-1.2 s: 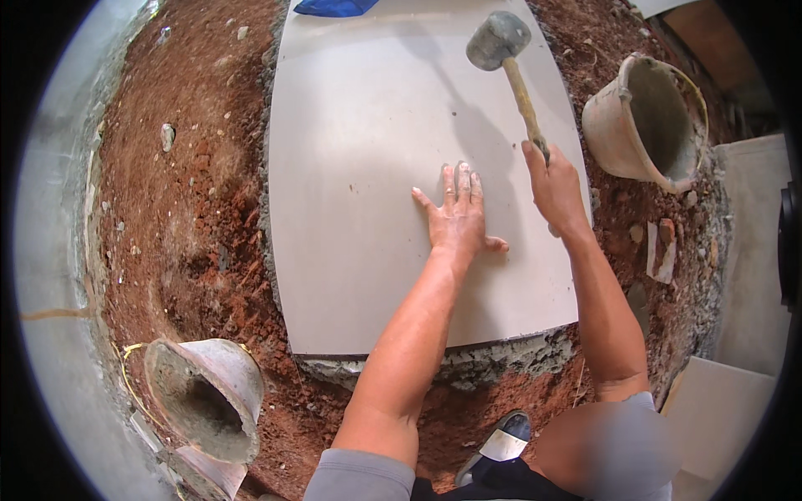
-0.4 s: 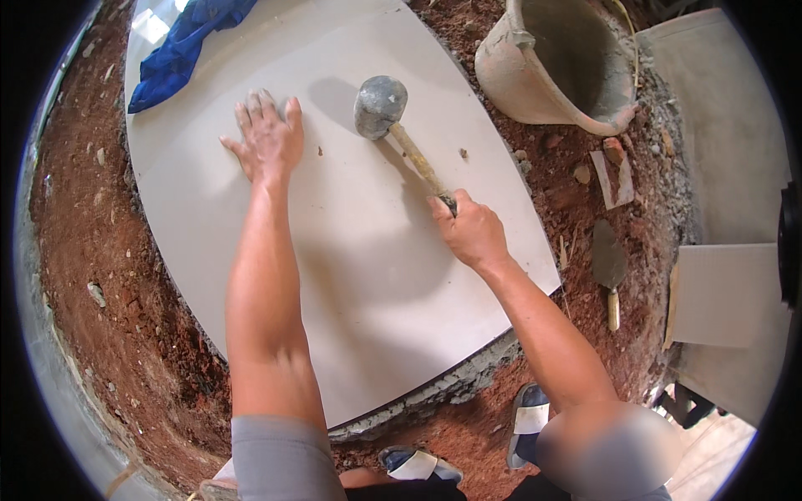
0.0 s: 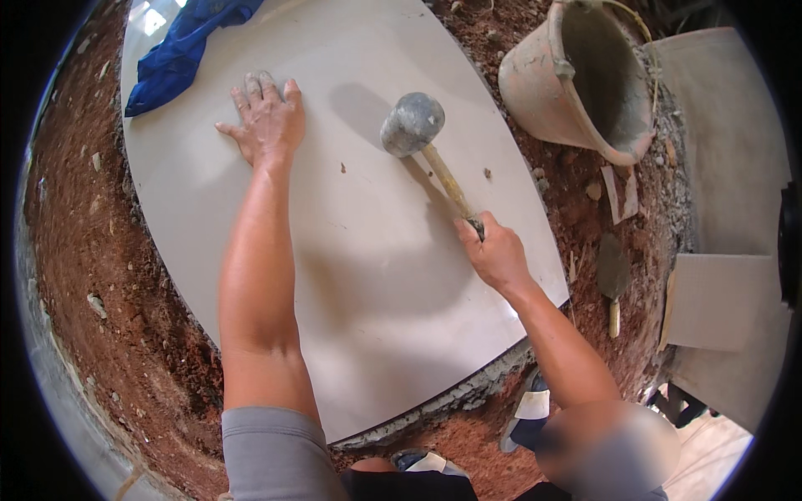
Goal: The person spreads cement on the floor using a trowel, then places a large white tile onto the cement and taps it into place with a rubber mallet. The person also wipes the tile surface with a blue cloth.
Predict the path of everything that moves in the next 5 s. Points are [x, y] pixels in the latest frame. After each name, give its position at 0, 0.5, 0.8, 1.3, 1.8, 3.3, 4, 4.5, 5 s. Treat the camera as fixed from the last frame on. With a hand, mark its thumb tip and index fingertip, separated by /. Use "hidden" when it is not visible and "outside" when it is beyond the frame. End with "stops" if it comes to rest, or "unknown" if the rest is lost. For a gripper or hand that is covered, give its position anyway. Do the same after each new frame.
rubber mallet with wooden handle: [427, 148] [374, 39] [363, 75] [424, 128] [430, 125] [410, 150] [350, 59] [380, 149] [478, 255]
left hand: [287, 86]/[259, 74] [282, 94]/[260, 76] [283, 92]/[260, 74] [278, 88]/[239, 86] [195, 180]/[159, 186] [318, 152]/[280, 132] unknown
right hand: [455, 221]/[474, 230] [393, 138]/[420, 154] [402, 145]/[429, 160] [446, 214]/[462, 230] [448, 206]/[464, 216] [457, 235]/[471, 235] [387, 131]/[415, 144] [430, 237]/[448, 242] [502, 327]/[511, 316]

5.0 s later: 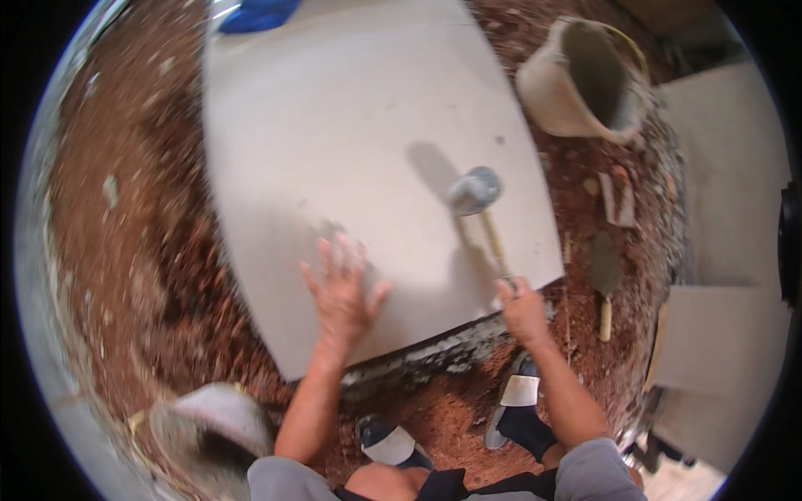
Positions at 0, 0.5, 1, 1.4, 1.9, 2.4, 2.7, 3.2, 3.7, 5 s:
rubber mallet with wooden handle: [484, 214] [529, 234] [539, 230] [495, 271] [474, 296] [489, 277] [490, 262] [489, 203] [550, 276] [209, 482]
left hand: [380, 280]/[357, 240] [391, 395]/[378, 380] [407, 331]/[399, 304] [394, 335]/[393, 304] [410, 334]/[409, 280] [428, 330]/[427, 275] [430, 328]/[429, 275] [435, 319]/[430, 274] [229, 415]/[212, 388] unknown
right hand: [498, 282]/[507, 283] [569, 280]/[578, 281] [540, 297]/[538, 296] [515, 328]/[520, 323] [507, 345]/[512, 332] [519, 325]/[520, 311] [520, 313]/[526, 301] [523, 251]/[535, 236] [578, 323]/[589, 314] unknown

